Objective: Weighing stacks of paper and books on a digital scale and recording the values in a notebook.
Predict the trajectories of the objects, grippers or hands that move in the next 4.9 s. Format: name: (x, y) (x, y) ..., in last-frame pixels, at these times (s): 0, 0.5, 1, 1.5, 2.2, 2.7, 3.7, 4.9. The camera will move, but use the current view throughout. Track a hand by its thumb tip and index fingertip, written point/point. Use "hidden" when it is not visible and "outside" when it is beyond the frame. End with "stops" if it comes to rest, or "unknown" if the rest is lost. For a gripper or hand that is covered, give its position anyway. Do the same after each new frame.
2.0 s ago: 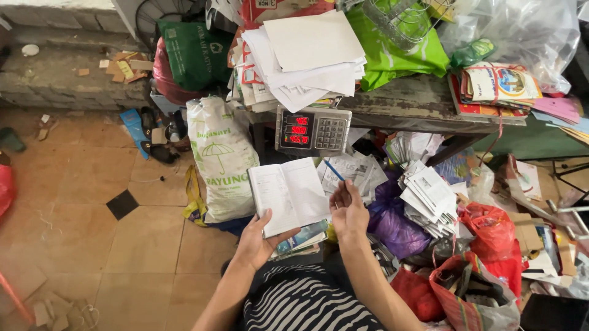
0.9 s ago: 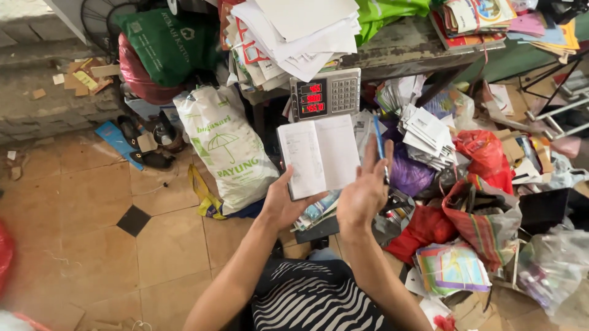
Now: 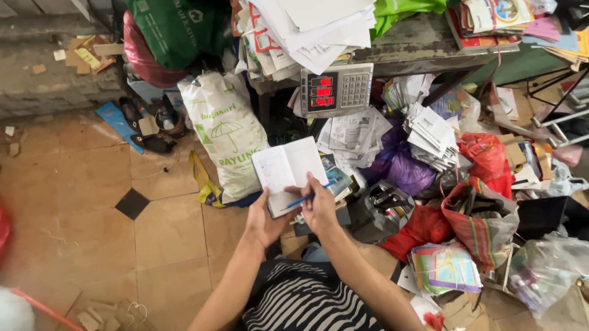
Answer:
small lined notebook: (291, 174) (269, 167) (269, 153) (273, 151) (293, 146) (298, 147) (311, 143) (305, 150)
blue pen: (308, 195) (287, 206) (309, 193) (315, 192) (321, 199) (322, 201) (339, 202) (366, 211)
left hand: (265, 188)/(285, 183) (242, 184)/(261, 176) (245, 168)/(265, 163) (249, 166)/(272, 160) (258, 163)/(282, 159) (265, 166)/(287, 162) (277, 161)/(300, 158) (269, 169)/(305, 160)
right hand: (315, 182)/(313, 192) (267, 196)/(260, 181) (288, 183)/(289, 187) (291, 179)/(292, 172) (287, 196)/(290, 188) (290, 194)/(294, 191) (304, 191)/(310, 190) (332, 192)/(336, 189)

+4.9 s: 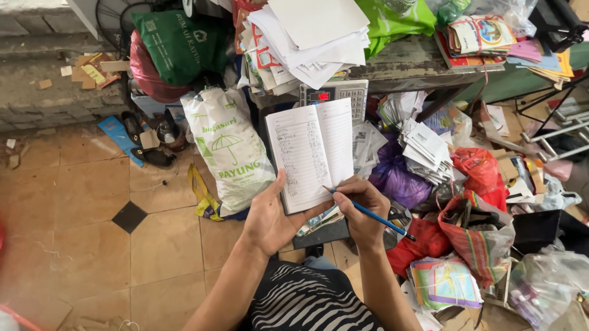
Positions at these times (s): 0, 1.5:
small lined notebook: (311, 154) (269, 223)
left hand: (278, 170)/(311, 164) (260, 223)/(253, 201)
right hand: (336, 195)/(340, 192) (349, 218)/(345, 222)

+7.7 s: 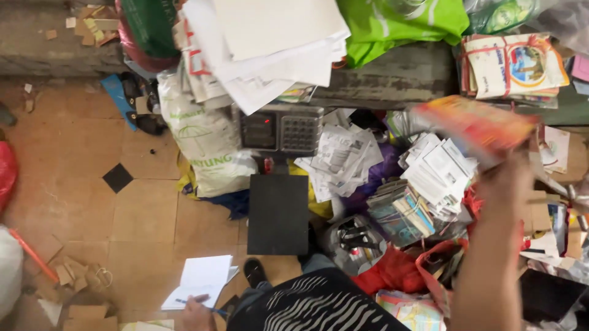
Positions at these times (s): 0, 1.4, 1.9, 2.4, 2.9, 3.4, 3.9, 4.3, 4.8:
small lined notebook: (201, 282) outside (179, 301) (199, 301) (187, 308) (165, 304) (196, 266) (190, 251) (153, 237)
blue pen: (198, 305) outside (177, 326) outside outside (225, 248) (257, 160) (244, 159) (246, 164)
stack of books with red cover: (477, 126) (252, 231) stops
left hand: (185, 299)/(202, 299) outside (166, 311)/(186, 305) (183, 308)/(203, 304) (177, 312)/(195, 306) (162, 308)/(177, 300) (194, 274)/(207, 271) (190, 254)/(202, 252) (157, 242)/(168, 241)
right hand: (513, 143)/(519, 127) (305, 300)/(304, 297) outside/(198, 321) outside outside (254, 253)/(256, 255) (262, 177)/(265, 161) (250, 180)/(255, 165) (244, 184)/(251, 173)

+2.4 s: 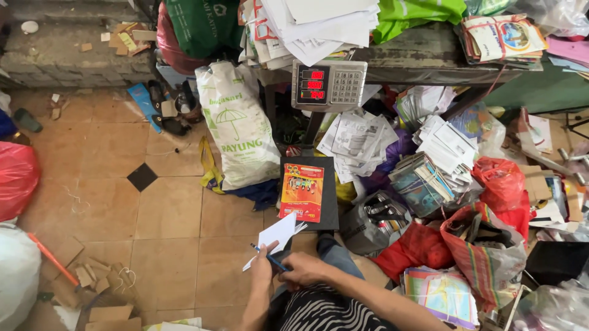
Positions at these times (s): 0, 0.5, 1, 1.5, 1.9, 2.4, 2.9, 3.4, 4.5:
small lined notebook: (274, 239) (260, 250) (245, 240) (273, 203) (267, 190) (234, 178) (238, 173) (248, 159) (265, 157)
blue pen: (271, 259) (278, 261) (303, 180) (326, 105) (315, 104) (316, 109) (319, 103) (322, 107) (353, 81)
left hand: (261, 244)/(277, 243) (253, 252)/(267, 249) (245, 243)/(254, 239) (273, 208)/(281, 209) (269, 190)/(275, 193) (240, 181)/(245, 184) (243, 176)/(247, 180) (249, 168)/(218, 156) (261, 169)/(255, 163)
right hand: (279, 278)/(284, 280) (289, 268)/(295, 272) (321, 193)/(320, 199) (331, 118)/(332, 106) (322, 120)/(323, 110) (316, 125)/(320, 117) (317, 122)/(323, 115) (322, 116)/(324, 106) (353, 97)/(362, 77)

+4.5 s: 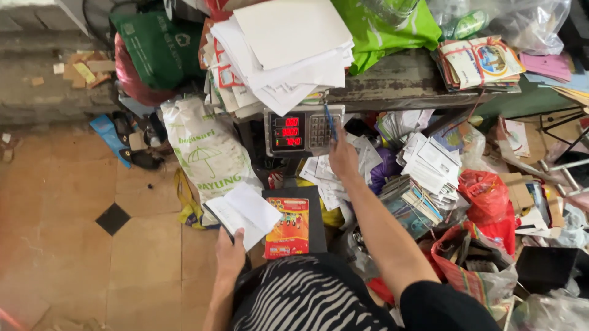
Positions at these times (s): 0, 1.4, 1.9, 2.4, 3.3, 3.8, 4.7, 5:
small lined notebook: (243, 214) (237, 212) (234, 217) (238, 218) (229, 242) (225, 243) (221, 248) (225, 251)
blue pen: (331, 124) (284, 192) (318, 145) (319, 202) (320, 280) hidden hidden (313, 229)
left hand: (240, 230)/(233, 222) (233, 229)/(228, 222) (232, 232)/(229, 225) (232, 237)/(227, 227) (211, 256)/(211, 242) (208, 256)/(206, 241) (212, 270)/(205, 262) (218, 271)/(212, 262)
right hand: (332, 141)/(340, 120) (293, 198)/(294, 199) (322, 157)/(325, 147) (302, 246)/(302, 248) (313, 273)/(319, 272) (322, 240)/(322, 235) (311, 230)/(307, 222) (313, 234)/(311, 227)

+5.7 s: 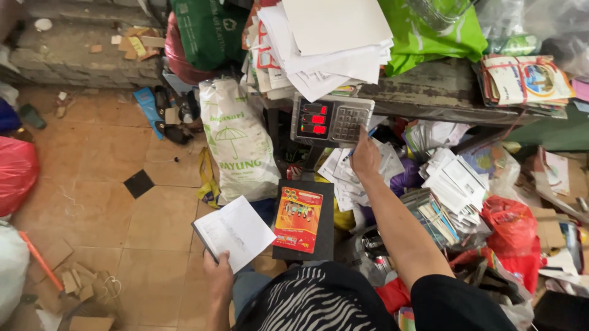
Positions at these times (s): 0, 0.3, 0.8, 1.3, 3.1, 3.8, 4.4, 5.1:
small lined notebook: (234, 234) (229, 235) (249, 237) (250, 268) hidden (209, 240) (205, 244) (201, 244)
blue pen: (340, 183) (349, 160) (336, 209) (327, 245) (293, 255) (354, 180) hidden hidden
stack of books with red cover: (298, 220) (298, 220) (298, 220) (298, 220) (261, 259) (249, 238) (245, 243) (242, 242)
left hand: (225, 251)/(221, 243) (219, 253)/(215, 245) (235, 253)/(213, 233) (245, 289)/(248, 277) (235, 276)/(240, 272) (235, 246)/(242, 248) (233, 249)/(239, 251) (231, 250)/(237, 254)
right hand: (356, 148)/(363, 123) (351, 156)/(355, 139) (305, 242)/(314, 245) (331, 249)/(331, 250) (279, 281)/(277, 270) (355, 186)/(357, 165) (350, 146)/(363, 116) (348, 150)/(356, 122)

